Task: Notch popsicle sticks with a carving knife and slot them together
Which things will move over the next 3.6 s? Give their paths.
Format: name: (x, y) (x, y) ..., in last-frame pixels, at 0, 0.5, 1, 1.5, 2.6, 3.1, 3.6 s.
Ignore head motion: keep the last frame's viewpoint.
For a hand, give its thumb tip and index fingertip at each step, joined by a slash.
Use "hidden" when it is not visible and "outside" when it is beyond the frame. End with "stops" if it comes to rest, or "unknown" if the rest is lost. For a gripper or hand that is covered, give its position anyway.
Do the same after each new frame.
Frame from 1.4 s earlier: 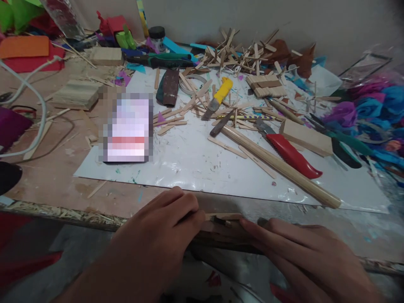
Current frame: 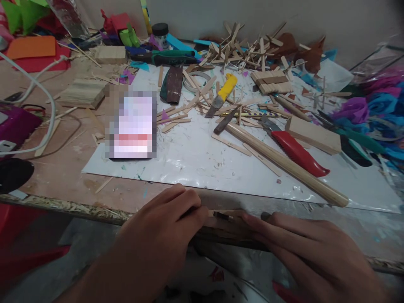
wooden-handled carving knife: (247, 224) (247, 227) (264, 223) (260, 225) (251, 218) (255, 219) (259, 220)
left hand: (207, 219)/(224, 223) (210, 220)/(224, 223) (208, 220)/(220, 228) (205, 217)/(221, 224) (200, 216)/(217, 221) (199, 218)/(220, 221) (201, 212)/(212, 229)
right hand: (287, 240)/(254, 218) (284, 241)/(252, 220) (289, 237)/(265, 219) (263, 242)/(252, 218) (281, 231)/(262, 215) unknown

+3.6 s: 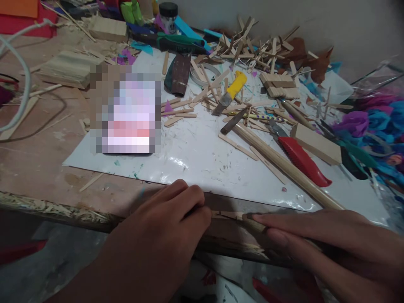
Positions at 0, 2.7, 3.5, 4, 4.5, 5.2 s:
wooden-handled carving knife: (265, 230) (307, 223) (273, 214) (267, 224) (269, 223) (271, 225)
left hand: (204, 218)/(215, 238) (200, 216)/(221, 221) (207, 217)/(219, 226) stops
right hand: (283, 235)/(266, 226) (297, 215)/(289, 215) (280, 217)/(272, 210) (272, 244)/(268, 223) (271, 237)/(269, 222) (275, 233)/(269, 222)

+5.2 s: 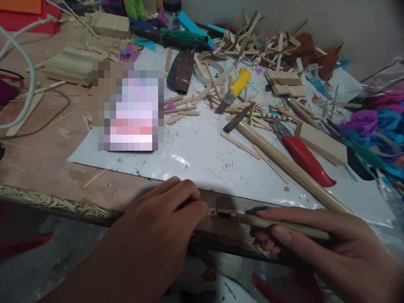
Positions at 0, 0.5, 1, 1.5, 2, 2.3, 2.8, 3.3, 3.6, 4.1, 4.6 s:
wooden-handled carving knife: (271, 224) (282, 218) (335, 165) (369, 169) hidden hidden hidden (342, 172) stops
notched popsicle stick: (215, 212) (213, 211) (211, 210) (213, 206) (251, 135) (275, 115) outside (280, 23) (268, 87) (268, 104) (272, 112)
notched popsicle stick: (241, 146) (241, 146) (241, 146) (241, 146) hidden hidden hidden (248, 115) (318, 111) (286, 126) (281, 114)
left hand: (206, 215)/(219, 225) (204, 215)/(218, 224) (200, 220)/(208, 230) (203, 217)/(211, 228) (314, 152)/(280, 149) (309, 149)/(279, 140) unknown
right hand: (275, 231)/(269, 220) (279, 222)/(269, 212) (299, 198)/(284, 180) (304, 169)/(295, 169) (258, 152)/(257, 150) (256, 149)/(249, 153) (253, 145)/(246, 146) (256, 132)/(257, 134) (324, 130)/(306, 149) (292, 143)/(275, 160) (286, 142)/(261, 156)

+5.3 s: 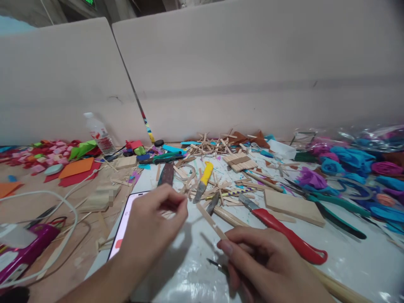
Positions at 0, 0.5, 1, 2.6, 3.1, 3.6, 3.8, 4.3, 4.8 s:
notched popsicle stick: (187, 194) (179, 244) hidden hidden hidden hidden hidden hidden hidden
notched popsicle stick: (213, 225) (227, 219) (377, 128) hidden (287, 214) (285, 235) (288, 244) (285, 244) (276, 240)
cross of interlocked popsicle sticks: hidden hidden hidden hidden (230, 212) (231, 234) (230, 237) (231, 241) (230, 236)
left hand: (196, 203)/(198, 211) (176, 240)/(184, 244) (194, 224)/(201, 232) (237, 197)/(233, 186) (225, 213)/(231, 222) (233, 241)/(241, 244) (235, 242)/(241, 250) (237, 246)/(240, 250) (234, 244)/(239, 241)
right hand: (225, 240)/(229, 270) (248, 234)/(254, 254) (358, 157)/(341, 157) unknown

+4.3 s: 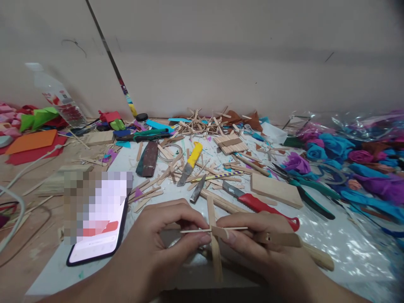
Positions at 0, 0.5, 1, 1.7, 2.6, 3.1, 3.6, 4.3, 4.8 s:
notched popsicle stick: (275, 239) (265, 233) (265, 242) (272, 240) (264, 235) (261, 230) (262, 223) (225, 197) (214, 201)
cross of interlocked popsicle sticks: (213, 230) (213, 224) (213, 228) (210, 227) (210, 225) (209, 223) (206, 219) (184, 189) (185, 188)
left hand: (220, 235)/(223, 240) (217, 233)/(223, 230) (219, 237)/(222, 231) (216, 228)/(215, 235) (226, 232)/(223, 222) (223, 232)/(221, 221) (214, 219)/(214, 226) (189, 190)/(188, 195) (190, 188)/(189, 193)
right hand: (227, 232)/(219, 248) (227, 226)/(224, 255) (219, 231)/(227, 270) (229, 228)/(233, 268) (226, 226)/(232, 260) (225, 224)/(224, 251) (227, 225)/(222, 232) (236, 204)/(228, 199) (236, 206)/(230, 209)

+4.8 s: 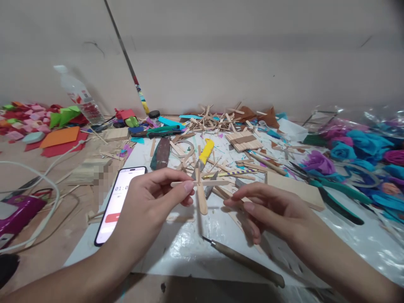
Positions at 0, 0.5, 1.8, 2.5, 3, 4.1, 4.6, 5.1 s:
notched popsicle stick: (227, 198) hidden (218, 231) (212, 233) (217, 229) (221, 243) hidden hidden
cross of interlocked popsicle sticks: (199, 183) (196, 181) (207, 189) (208, 192) (224, 211) (231, 222) (234, 230) (235, 238)
left hand: (205, 184)/(204, 189) (204, 182)/(203, 187) (211, 195)/(214, 197) (211, 195)/(217, 197) (221, 216)/(233, 224) (225, 238)/(243, 250) unknown
right hand: (250, 204)/(243, 206) (207, 228)/(206, 227) (244, 219)/(240, 228) (238, 223)/(234, 230) (229, 248)/(225, 269) (240, 252)/(236, 287) (242, 264)/outside (246, 274)/outside

